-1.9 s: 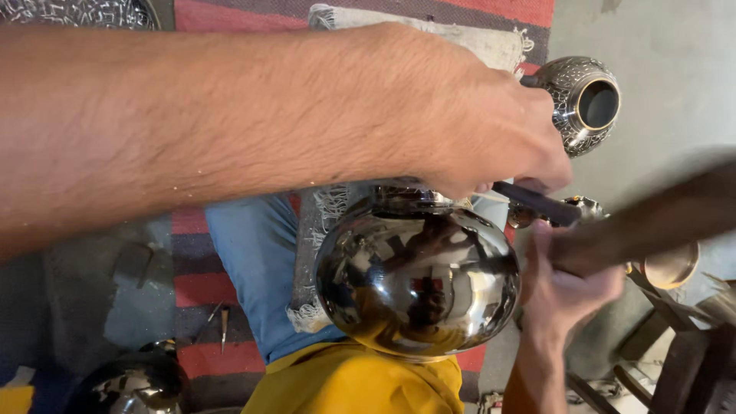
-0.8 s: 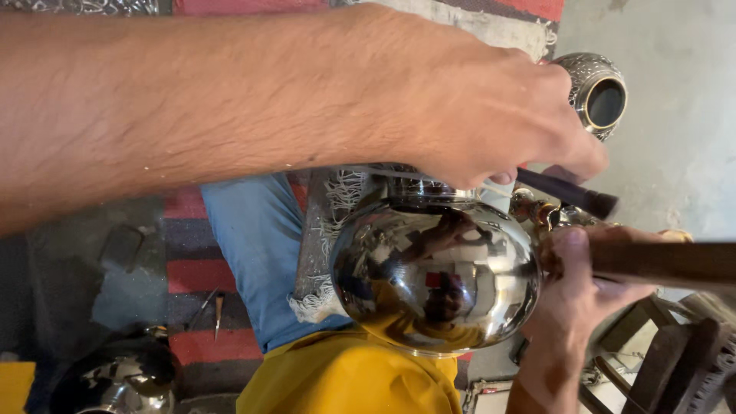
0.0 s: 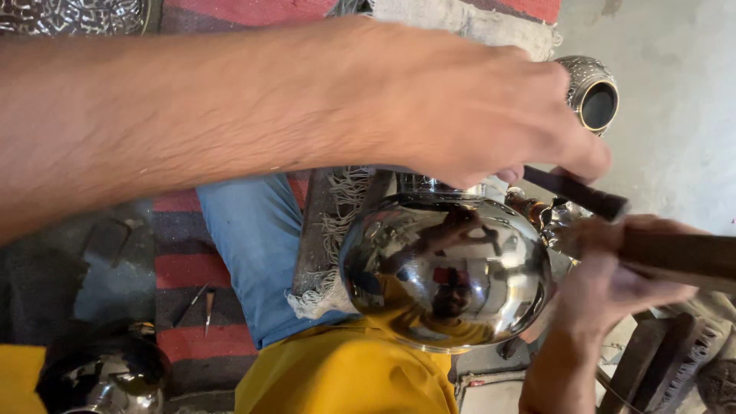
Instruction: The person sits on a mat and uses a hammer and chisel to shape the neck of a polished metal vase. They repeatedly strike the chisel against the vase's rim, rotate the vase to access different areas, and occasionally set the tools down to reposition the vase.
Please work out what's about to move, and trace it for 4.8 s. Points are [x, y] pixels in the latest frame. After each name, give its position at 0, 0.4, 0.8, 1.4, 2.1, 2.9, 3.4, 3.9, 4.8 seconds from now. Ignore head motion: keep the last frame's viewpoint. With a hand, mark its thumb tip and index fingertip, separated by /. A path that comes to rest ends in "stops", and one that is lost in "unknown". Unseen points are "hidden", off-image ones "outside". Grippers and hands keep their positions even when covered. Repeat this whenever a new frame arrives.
wooden mallet stick: [667, 253] [720, 215] outside outside outside outside outside outside outside
dark-handled chisel: [569, 190] [611, 170] [654, 138] [682, 110] [714, 86] [715, 67] [664, 11] outside outside
left hand: [518, 161]/[589, 156] [558, 144]/[626, 131] [583, 128]/[659, 108] [613, 102]/[676, 82] [636, 78]/[696, 50] [655, 55]/outside [620, 27]/outside [625, 6]/outside outside
right hand: [606, 210]/[606, 221] [651, 204]/[676, 203] [694, 177]/[698, 185] outside outside outside outside outside outside

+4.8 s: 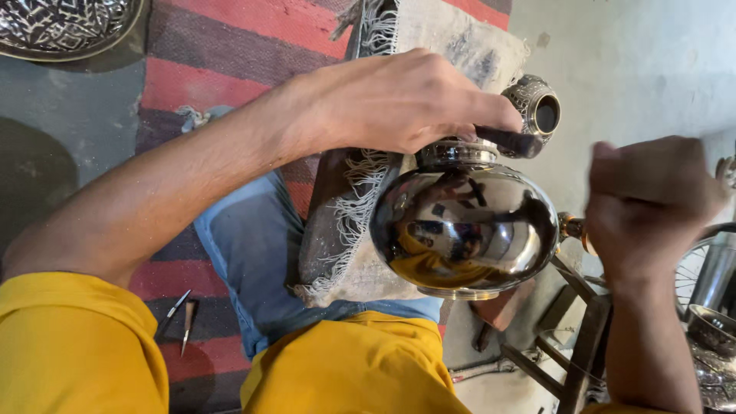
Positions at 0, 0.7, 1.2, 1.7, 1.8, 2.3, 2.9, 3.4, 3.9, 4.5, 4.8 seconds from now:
wooden mallet stick: [655, 173] [716, 127] [658, 145] [562, 231] [523, 229] [600, 179] [593, 188] [586, 193] [587, 195] [600, 228] [585, 197]
dark-handled chisel: [506, 139] [505, 113] [380, 77] [355, 110] [412, 106] [576, 93] [549, 157] [542, 169] [536, 173] [531, 185] [531, 186]
left hand: [460, 125]/[510, 122] [466, 114]/[511, 96] [412, 99]/[409, 68] [386, 129]/[358, 90] [444, 133]/[422, 90] [543, 109]/[594, 76] [504, 146]/[547, 147] [491, 151]/[534, 153] [484, 148]/[534, 160] [481, 163]/[515, 176] [485, 166]/[526, 175]
right hand: [622, 173]/[626, 172] [650, 137]/[659, 132] [574, 194]/[586, 194] [503, 241]/[494, 226] [482, 248]/[471, 229] [517, 213]/[528, 202] [527, 188]/[536, 194] [526, 186]/[539, 192] [524, 200]/[536, 204] [522, 205]/[539, 208] [536, 210]/[556, 203]

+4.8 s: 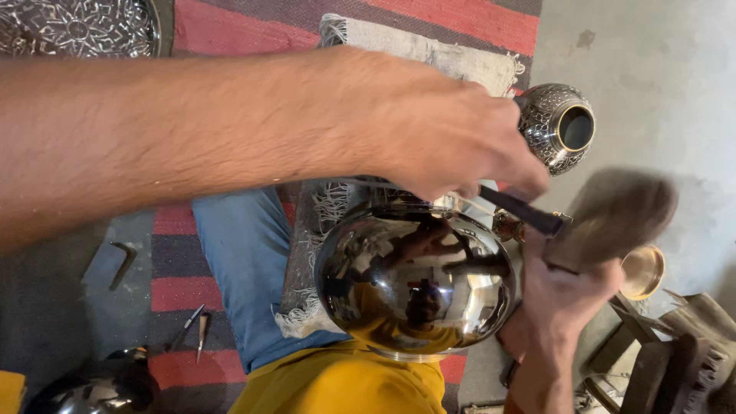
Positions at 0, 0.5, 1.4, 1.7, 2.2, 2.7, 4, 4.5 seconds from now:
wooden mallet stick: [612, 219] [643, 231] [659, 259] [660, 241] [701, 266] [611, 266] [663, 296] [592, 248]
dark-handled chisel: [517, 208] [519, 210] [519, 218] [517, 226] [500, 216] [496, 244] [466, 232] [453, 236]
left hand: [461, 184]/[511, 195] [465, 187]/[529, 189] [465, 197]/[529, 195] [464, 208]/[535, 205] [450, 225]/[497, 187] [461, 228]/[516, 227] [424, 225]/[467, 198] [419, 212]/[458, 209]
right hand: [549, 232]/[573, 226] [569, 236]/[588, 228] [577, 237]/[600, 237] [568, 244]/[578, 247] [641, 255]/[656, 257] [589, 254]/[595, 260] [600, 251]/[617, 261] [599, 262]/[591, 298]

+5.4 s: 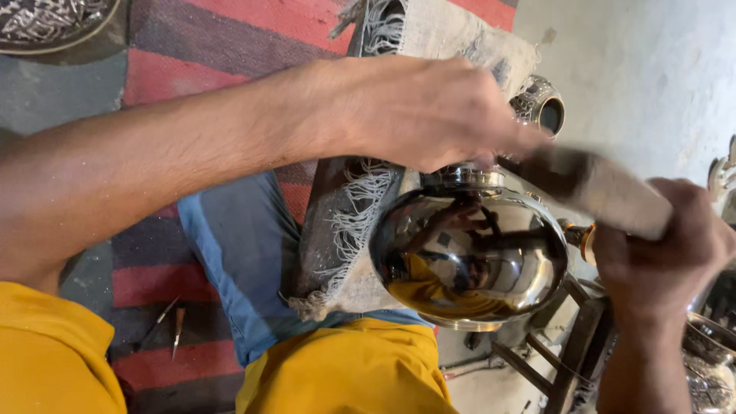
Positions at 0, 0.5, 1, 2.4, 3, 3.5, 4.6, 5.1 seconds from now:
wooden mallet stick: [598, 190] [672, 203] [580, 193] [603, 218] [595, 236] [597, 235] [595, 254] [616, 242]
dark-handled chisel: [515, 168] [518, 172] [488, 162] [570, 149] [554, 188] [541, 200] [544, 203] [545, 196]
left hand: [488, 153]/[577, 145] [476, 161]/[533, 159] [454, 153]/[520, 153] [532, 164]/[584, 141] [510, 176]/[562, 174] [499, 188]/[552, 195] [508, 187]/[559, 188] [499, 187]/[547, 178]
right hand: [645, 198]/[650, 195] [626, 187]/[640, 192] [631, 187]/[647, 202] [527, 250]/[537, 233] [513, 212]/[520, 220] [508, 216]/[519, 223] [528, 221]/[534, 228] [554, 223]/[577, 220]

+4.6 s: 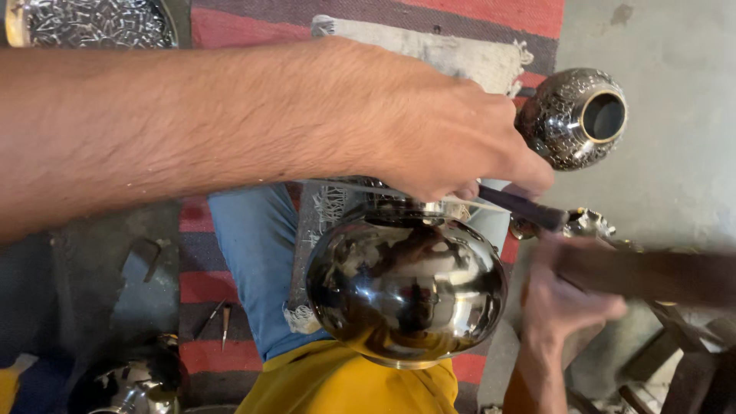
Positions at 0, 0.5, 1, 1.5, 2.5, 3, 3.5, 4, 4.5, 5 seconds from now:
polished dark metal vase with engraved neck: [406, 283] [406, 283] [406, 283] [406, 283] [406, 283] [406, 283] [406, 283] [406, 283] [406, 283] [387, 288]
wooden mallet stick: [644, 274] [660, 258] [644, 274] [662, 249] [615, 232] [636, 240] [608, 181] [556, 232] hidden hidden
dark-handled chisel: [517, 206] [510, 197] [503, 205] [503, 193] [481, 203] [466, 209] [444, 203] [242, 179] [342, 134] [292, 367]
white cord loop: [379, 191] [379, 191] [379, 191] hidden hidden hidden hidden [379, 173] [397, 83] [389, 119]
left hand: [471, 188]/[538, 188] [456, 189]/[514, 177] [451, 194]/[529, 189] [452, 175]/[527, 172] [435, 195]/[492, 184] [417, 198]/[468, 188] [411, 194]/[462, 190] [250, 172]/[253, 173] [329, 171]/[331, 158] [361, 405]/[304, 300]
right hand: [552, 230]/[559, 239] [573, 232]/[604, 228] [565, 232]/[583, 222] [591, 218]/[607, 221] [589, 219]/[604, 225] [630, 228]/[671, 235] [635, 224]/[655, 233] [523, 262]/[528, 265] [502, 271]/[506, 269] [461, 325]/[470, 294]

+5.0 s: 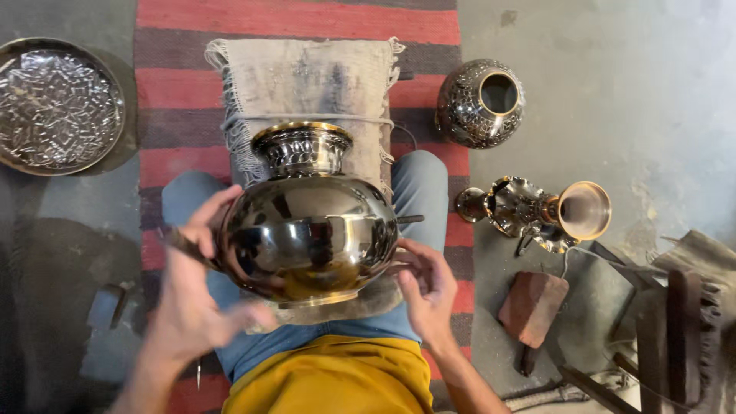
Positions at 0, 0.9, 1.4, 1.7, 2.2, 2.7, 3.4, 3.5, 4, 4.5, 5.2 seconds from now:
polished dark metal vase with engraved neck: [307, 225] [177, 221] [106, 117] [154, 105] [163, 96] stops
dark-handled chisel: [190, 247] hidden hidden [69, 145] [37, 229] [159, 349] [170, 308] [170, 308] hidden hidden hidden
small chisel with light wooden handle: [199, 373] [199, 373] [199, 373] [199, 373] [199, 373] [199, 373] [194, 336] [152, 310] [183, 162] [234, 112] [282, 7]
fully engraved round vase: [480, 103] [480, 103] [480, 103] [480, 103] [480, 103] [480, 103] [480, 103] [480, 103] [480, 103] [471, 96] [447, 170]
white cord loop: [311, 116] [311, 116] [311, 116] [311, 116] [311, 116] [311, 116] [311, 116] [311, 116] [311, 116] [310, 105] [330, 46]
left hand: [277, 305]/[218, 225] [83, 261]/[109, 246] [83, 134]/[90, 128] [125, 91]/[83, 119] [101, 195]/[68, 206] [170, 323]/[151, 319] [179, 311]/[176, 314] [128, 302]/[138, 292] [147, 179]/[140, 152] [229, 127]/[239, 123] [277, 18]/[259, 9]
right hand: [402, 272]/[409, 246] [416, 342]/[416, 336] [390, 303]/[401, 311] [391, 294]/[400, 304] [397, 289]/[403, 299] [396, 287]/[403, 300] [396, 284]/[403, 296] [409, 276]/[414, 283] [489, 83]/[538, 85] [468, 88]/[457, 95] [464, 225]/[451, 199]

